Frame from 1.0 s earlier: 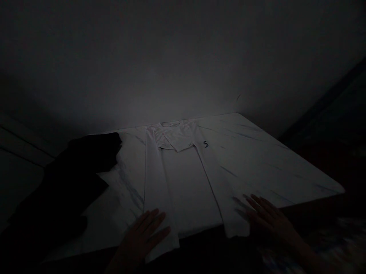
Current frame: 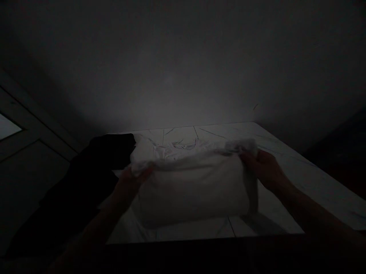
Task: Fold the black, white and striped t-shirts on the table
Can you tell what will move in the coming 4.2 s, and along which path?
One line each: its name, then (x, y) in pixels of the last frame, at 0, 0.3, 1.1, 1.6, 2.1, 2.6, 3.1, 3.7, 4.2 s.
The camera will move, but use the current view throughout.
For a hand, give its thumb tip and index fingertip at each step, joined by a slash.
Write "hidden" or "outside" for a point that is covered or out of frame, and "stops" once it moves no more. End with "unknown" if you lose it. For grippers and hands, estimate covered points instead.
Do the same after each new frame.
white t-shirt: (194, 183) (189, 171) (188, 172) (188, 167) (190, 174) (188, 172) (186, 175) (186, 177) (198, 166)
left hand: (150, 169)/(150, 168) (161, 147)/(161, 148) (158, 156)/(153, 150) (157, 186)/(151, 177) (155, 199)/(156, 195) (161, 186)/(162, 177) (158, 150)/(156, 150) unknown
right hand: (240, 153)/(238, 159) (210, 141)/(210, 143) (210, 150)/(219, 151) (224, 174)/(229, 173) (237, 187)/(237, 181) (218, 179)/(215, 170) (205, 148)/(206, 143) (214, 152)/(217, 145) (222, 150)/(221, 150)

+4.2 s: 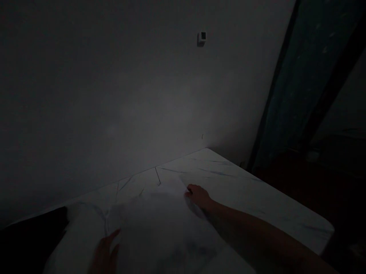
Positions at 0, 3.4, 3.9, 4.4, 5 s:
white t-shirt: (163, 232) (201, 173) stops

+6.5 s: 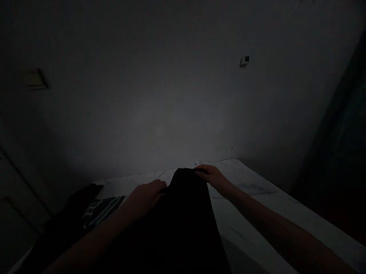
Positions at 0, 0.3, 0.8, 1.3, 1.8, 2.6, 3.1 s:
black t-shirt: (174, 232) (167, 169) (152, 132) (129, 146) (144, 178) (175, 204) (164, 196)
left hand: (160, 193)/(164, 192) (126, 118)/(132, 115) (114, 106)/(114, 105) (99, 103)/(104, 109) (115, 138)/(119, 139) (170, 192)/(171, 186) (135, 173)/(136, 171)
right hand: (193, 175)/(191, 174) (196, 92)/(193, 91) (205, 71)/(202, 74) (198, 90)/(191, 92) (200, 134)/(196, 134) (179, 189)/(179, 189) (196, 169)/(192, 168)

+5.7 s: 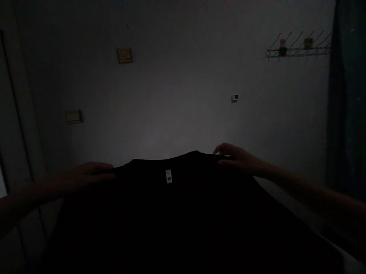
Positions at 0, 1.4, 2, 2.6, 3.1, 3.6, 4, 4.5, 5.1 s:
black t-shirt: (174, 225) (182, 254) outside (178, 262) (177, 256) (177, 245) (177, 245) (181, 243) (183, 248)
right hand: (215, 169)/(213, 166) (206, 205)/(214, 205) (219, 199)/(220, 198) (168, 244)/(169, 228) unknown

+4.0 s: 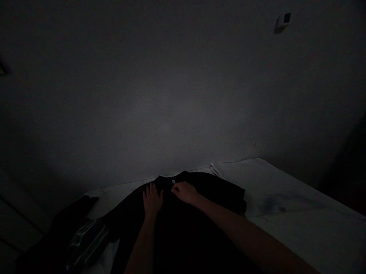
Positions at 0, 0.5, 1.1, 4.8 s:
black t-shirt: (183, 230) (188, 226) (190, 231) outside
right hand: (172, 191)/(171, 194) (157, 180)/(157, 176) (189, 190)/(187, 180) outside

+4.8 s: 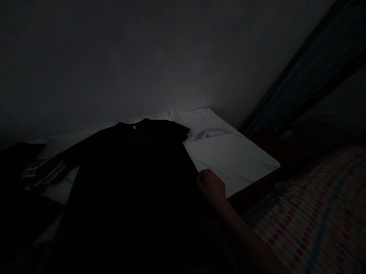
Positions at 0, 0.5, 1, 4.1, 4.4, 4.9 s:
black t-shirt: (134, 190) (136, 187) (145, 177) (146, 184) stops
right hand: (199, 177)/(199, 177) (207, 174)/(205, 174) (175, 128)/(174, 127) (197, 193)/(190, 182) (190, 180)/(186, 166) (146, 157)/(142, 148)

